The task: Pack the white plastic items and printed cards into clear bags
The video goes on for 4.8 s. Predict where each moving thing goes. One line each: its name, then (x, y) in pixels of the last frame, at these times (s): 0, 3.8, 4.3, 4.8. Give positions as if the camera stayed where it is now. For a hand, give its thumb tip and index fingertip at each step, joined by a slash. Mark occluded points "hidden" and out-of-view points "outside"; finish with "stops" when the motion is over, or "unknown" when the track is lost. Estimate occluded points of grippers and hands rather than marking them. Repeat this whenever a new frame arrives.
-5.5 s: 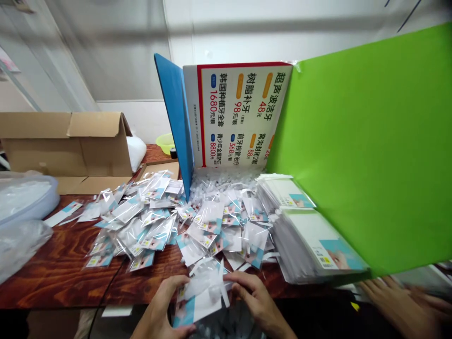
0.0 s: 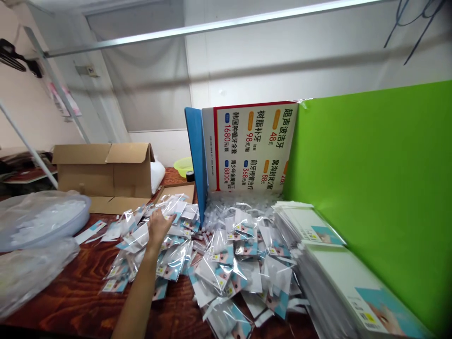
clear bag with printed card: hidden (217, 326) (228, 327) (233, 335)
white plastic item: hidden (246, 289) (243, 313) hidden
left hand: (173, 213)/(163, 209) (207, 329)/(218, 304) outside/(230, 324) outside/(223, 314)
right hand: (239, 329)/(231, 305) (246, 291)/(245, 276) (250, 317)/(243, 299) outside/(243, 335)

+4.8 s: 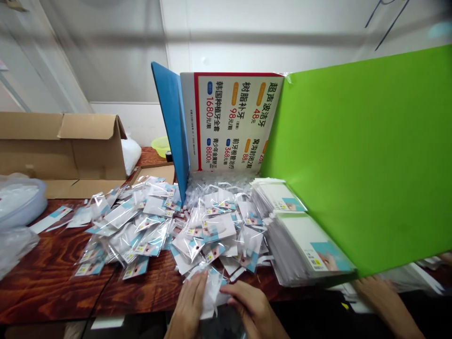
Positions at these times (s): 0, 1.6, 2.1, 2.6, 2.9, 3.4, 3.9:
clear bag with printed card: (211, 293) (222, 223) hidden hidden hidden hidden hidden
clear bag with printed card: hidden (155, 240) (156, 239) (157, 239) (147, 269) (193, 298) (215, 297)
white plastic item: hidden hidden hidden hidden (233, 323) (225, 270) hidden
left hand: (197, 304)/(203, 278) (225, 224)/(222, 207) (150, 254)/(151, 236) (160, 243)/(148, 232) (150, 276)/(139, 258) (186, 326)/(185, 285) (201, 323)/(204, 286)

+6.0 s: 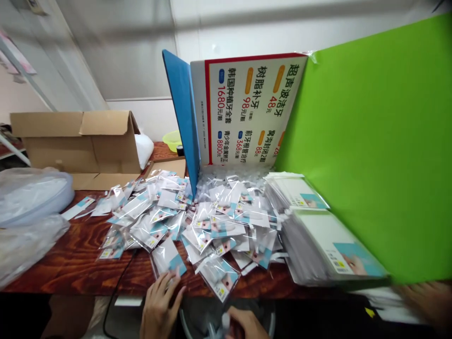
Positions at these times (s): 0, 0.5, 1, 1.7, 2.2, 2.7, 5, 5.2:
clear bag with printed card: (168, 260) (169, 275) (169, 287) (209, 311) (217, 313) (220, 333) hidden hidden
white plastic item: (225, 325) (220, 303) (208, 304) (230, 274) hidden hidden hidden hidden
clear bag with printed card: hidden hidden hidden hidden hidden hidden (143, 234) (151, 257)
left hand: (175, 287)/(177, 276) (153, 285)/(166, 269) (145, 301)/(161, 291) (183, 328)/(194, 314) (201, 310)/(209, 307) (205, 330)/(216, 325) (145, 254)/(152, 247) (150, 276)/(149, 268)
right hand: (228, 336)/(225, 327) (213, 312)/(212, 308) (206, 315)/(203, 314) (237, 268)/(230, 263) (240, 296)/(239, 296) outside unknown

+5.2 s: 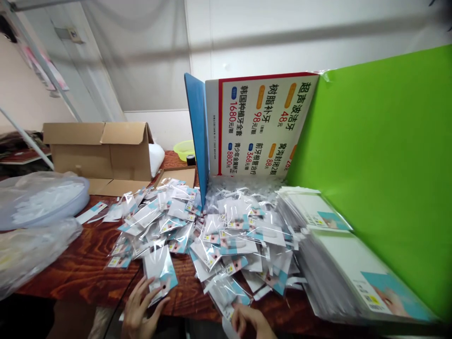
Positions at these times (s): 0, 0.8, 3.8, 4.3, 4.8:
clear bag with printed card: (160, 270) (190, 332) (233, 219) (233, 219) hidden
white plastic item: (230, 328) (243, 289) hidden hidden hidden
clear bag with printed card: hidden hidden hidden (169, 229) (164, 263)
left hand: (158, 290)/(157, 282) (193, 337)/(192, 299) (219, 217)/(221, 215) (165, 235)/(170, 227) (160, 270)/(150, 272)
right hand: outside/(239, 333) (244, 299)/(240, 273) unknown

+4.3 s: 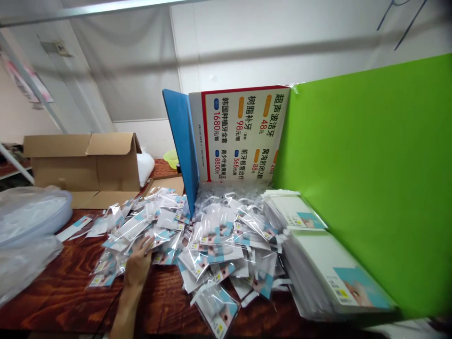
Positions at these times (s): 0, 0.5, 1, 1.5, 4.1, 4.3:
clear bag with printed card: (157, 239) (151, 276) (198, 324) (212, 330) hidden hidden
white plastic item: hidden outside (224, 290) hidden hidden hidden
clear bag with printed card: hidden hidden hidden hidden (161, 227) (173, 246)
left hand: (152, 246)/(157, 238) (146, 284)/(135, 287) (186, 330)/(177, 316) (207, 337)/(196, 299) (148, 241)/(159, 231) (155, 262)/(168, 255)

